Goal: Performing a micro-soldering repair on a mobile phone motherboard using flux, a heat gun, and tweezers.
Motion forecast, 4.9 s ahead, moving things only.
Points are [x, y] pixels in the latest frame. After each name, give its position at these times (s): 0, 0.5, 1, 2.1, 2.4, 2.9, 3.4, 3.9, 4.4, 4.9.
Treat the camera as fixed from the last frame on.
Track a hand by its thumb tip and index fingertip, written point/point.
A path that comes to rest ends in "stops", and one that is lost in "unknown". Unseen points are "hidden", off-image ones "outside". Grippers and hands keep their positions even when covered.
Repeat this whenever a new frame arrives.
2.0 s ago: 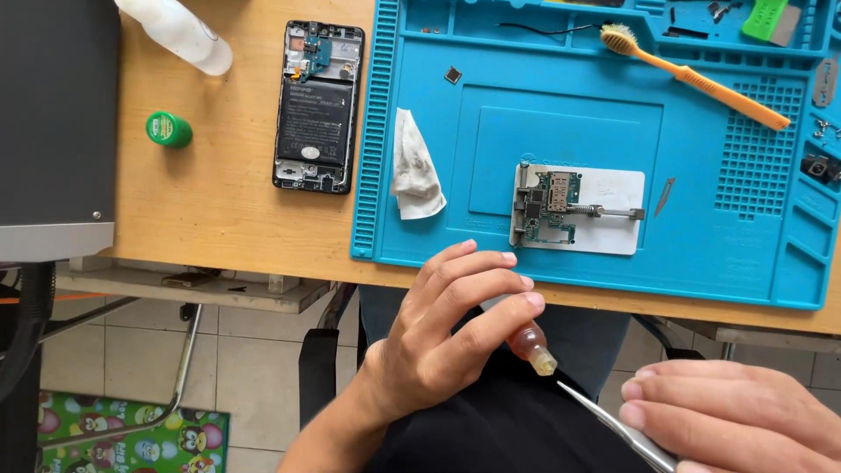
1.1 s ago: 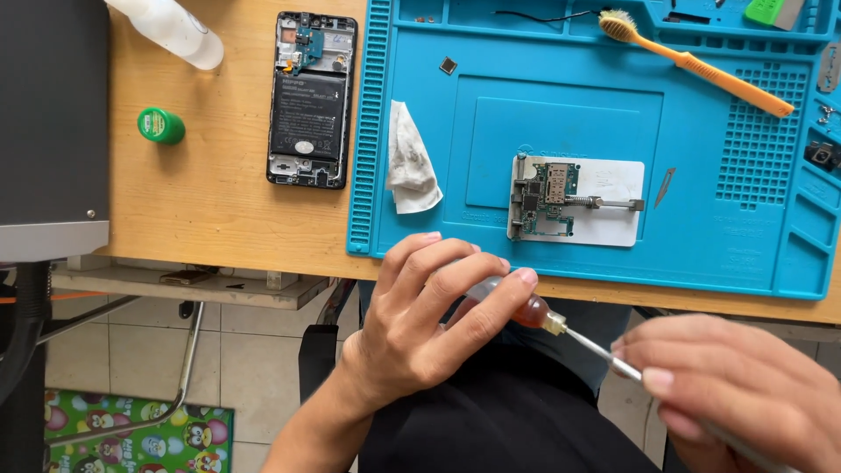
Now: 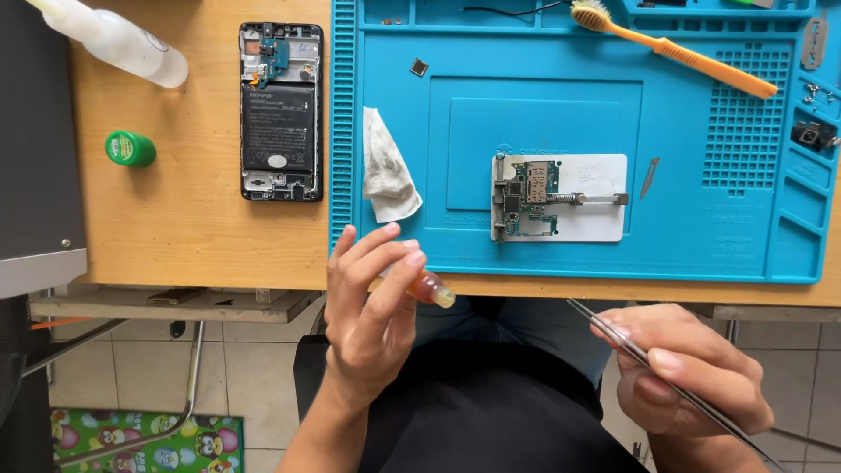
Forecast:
flux syringe: [410, 281] [275, 224] [277, 220] [235, 216] stops
metal tweezers: [670, 382] [578, 274] [570, 267] [574, 274] [617, 275] [650, 263] [634, 263] [615, 251] [612, 246] [618, 247]
small black chip: [418, 67] [418, 67] [418, 67] [418, 70] [419, 67] [465, 112] [518, 165] [518, 181] stops
left hand: [421, 264]/[416, 259] [296, 222]/[270, 208] [293, 217]/[269, 207] [409, 70]/[406, 58] [413, 70]/[412, 61] [509, 171]/[512, 173] [498, 185]/[508, 175] [504, 214]/[515, 190] [508, 219]/[511, 192] [499, 202]/[505, 180]
right hand: [654, 377]/[667, 362] [557, 259]/[548, 228] [555, 251]/[547, 226] [558, 255]/[550, 229] [596, 259]/[590, 231] [647, 269]/[639, 240] [611, 257]/[605, 234] [592, 240]/[590, 227] [590, 238]/[588, 226] [597, 240]/[593, 225]

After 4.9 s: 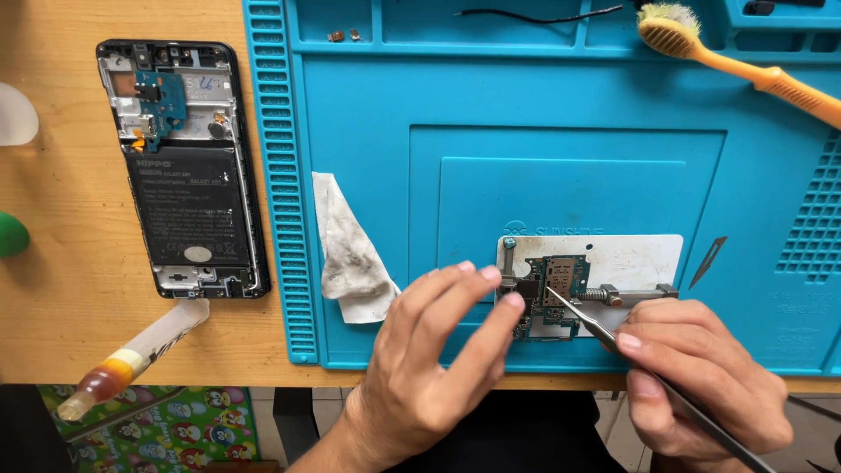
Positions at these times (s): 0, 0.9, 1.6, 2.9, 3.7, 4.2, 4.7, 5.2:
metal tweezers: [661, 381] [651, 377] [675, 346] [677, 344] [806, 317] [682, 234] [680, 219] [819, 253]
metal holder with clamped motherboard: [587, 286] [587, 286] [587, 286] [587, 286] [587, 286] [597, 214] [594, 213] [580, 212]
left hand: [505, 326]/[516, 294] [502, 295]/[523, 271] [496, 329]/[512, 295] [502, 336]/[515, 297] outside/[385, 460] unknown
right hand: [633, 364]/[628, 335] [631, 370]/[623, 337] [627, 342]/[617, 314] [616, 332]/[613, 312] [770, 321]/[739, 263] [623, 227]/[629, 211] [629, 221]/[627, 189] [677, 229]/[657, 172]

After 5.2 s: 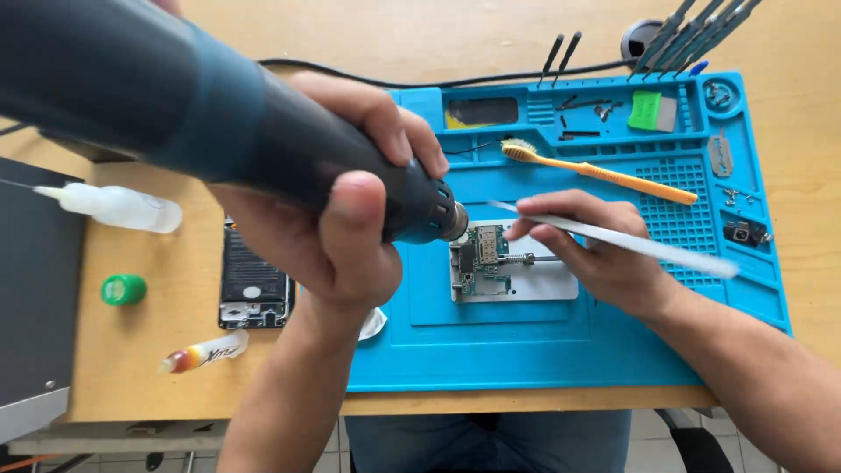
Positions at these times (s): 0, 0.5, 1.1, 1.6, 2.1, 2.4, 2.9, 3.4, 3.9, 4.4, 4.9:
metal tweezers: [615, 238] [590, 246] [599, 254] [605, 264] [590, 262] [586, 261] [591, 261] [591, 262] [590, 261] [589, 261] [624, 226]
hot air gun: [236, 118] [254, 169] [291, 139] [321, 144] [327, 130] [319, 126] [305, 154] [343, 146] [346, 143] [340, 149] [356, 147]
left hand: [364, 183]/[332, 117] [413, 215]/[283, 112] [435, 205]/[422, 205] [452, 211]/[426, 237] [441, 194]/[415, 180] [439, 197]/[369, 118] [433, 206]/[333, 110] [454, 208]/[362, 107] [454, 207]/[368, 106] [453, 208]/[359, 105] [459, 212]/[371, 108]
right hand: [537, 237]/[519, 208] [524, 257]/[515, 242] [546, 265]/[529, 250] [539, 271]/[526, 257] [538, 270]/[522, 258] [538, 269]/[521, 257] [538, 268]/[521, 256] [540, 269]/[522, 256] [540, 268]/[522, 256] [540, 269]/[524, 257] [577, 231]/[554, 223]

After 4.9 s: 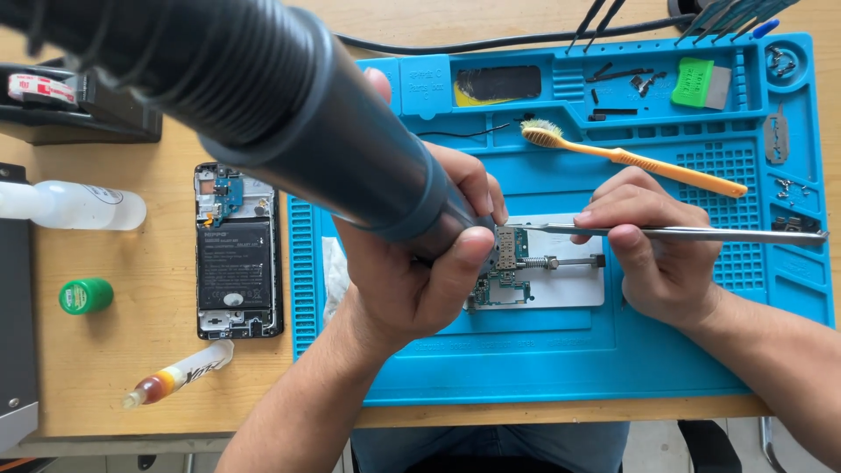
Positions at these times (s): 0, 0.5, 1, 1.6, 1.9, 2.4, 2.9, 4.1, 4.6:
metal tweezers: [673, 233] [678, 232] [686, 214] stops
hot air gun: [348, 145] [345, 160] [359, 165] [371, 147] [365, 153] [371, 144] [390, 157] [386, 163] [375, 146]
left hand: [483, 230]/[367, 91] [480, 232]/[355, 94] [492, 240]/[372, 101] [493, 225]/[445, 176] [493, 231]/[374, 104] [490, 225]/[413, 169] [501, 237]/[429, 178] [499, 233]/[423, 180] [492, 230]/[416, 187]
right hand: [615, 237]/[584, 222] [618, 233]/[585, 219] [641, 212]/[604, 200] [647, 208]/[609, 199] [646, 206]/[606, 197] [646, 207]/[606, 198] [642, 207]/[604, 202] stops

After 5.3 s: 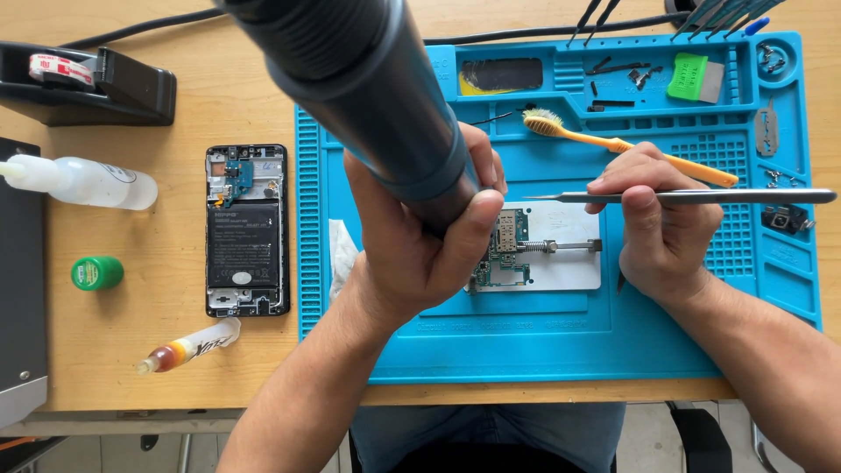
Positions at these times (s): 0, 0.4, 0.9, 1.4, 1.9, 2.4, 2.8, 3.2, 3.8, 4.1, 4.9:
metal tweezers: [679, 197] [677, 198] [674, 198] [678, 197] [657, 147] [665, 136] [665, 192] [673, 213] [642, 271] [633, 282] [632, 281]
hot air gun: [388, 118] [398, 120] [403, 127] [384, 110] [409, 120] [395, 130] [401, 121] [422, 128] [420, 133] [410, 130] [408, 130]
left hand: [493, 199]/[421, 145] [503, 204]/[436, 154] [504, 202]/[431, 154] [489, 190]/[413, 130] [511, 211]/[435, 140] [502, 202]/[430, 155] [501, 203]/[420, 143] [514, 213]/[430, 134] [514, 213]/[438, 150] stops
right hand: [633, 193]/[598, 190] [632, 193]/[597, 192] [633, 193]/[598, 190] [644, 192]/[608, 187] [619, 141]/[615, 125] [622, 141]/[629, 116] [605, 173]/[607, 135] [623, 216]/[588, 201] [557, 268]/[538, 251] [549, 274]/[532, 254] [549, 275]/[533, 255]

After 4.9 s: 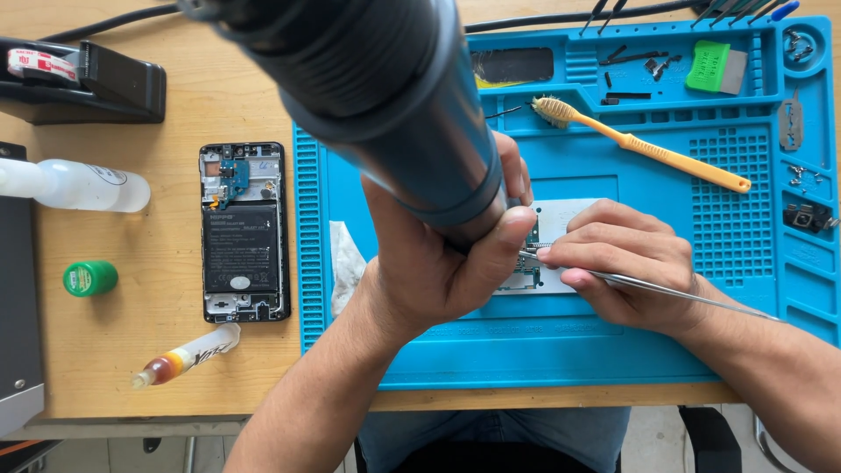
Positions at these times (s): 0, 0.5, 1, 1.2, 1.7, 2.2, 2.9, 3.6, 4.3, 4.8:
metal tweezers: [650, 286] [650, 287] [658, 276] [658, 276] [655, 277] [654, 277] [668, 231] [668, 223] [656, 226] [655, 226]
hot air gun: [414, 131] [415, 132] [399, 131] [404, 124] [398, 120] [403, 119] [390, 124] [334, 128] [301, 133] [306, 134]
left hand: [526, 218]/[446, 158] [525, 218]/[446, 157] [521, 212]/[439, 155] [519, 210]/[437, 161] [517, 209]/[434, 154] [521, 209]/[436, 154] [521, 202]/[457, 171] [493, 189]/[352, 59] [488, 195]/[342, 67] [492, 196]/[348, 66]
right hand: [561, 279]/[544, 257] [561, 278]/[544, 256] [568, 273]/[549, 252] [568, 271]/[548, 252] [566, 271]/[548, 252] [565, 273]/[547, 254] [588, 236]/[560, 222] [589, 228]/[561, 217] [574, 235]/[550, 229] [572, 235]/[548, 228]

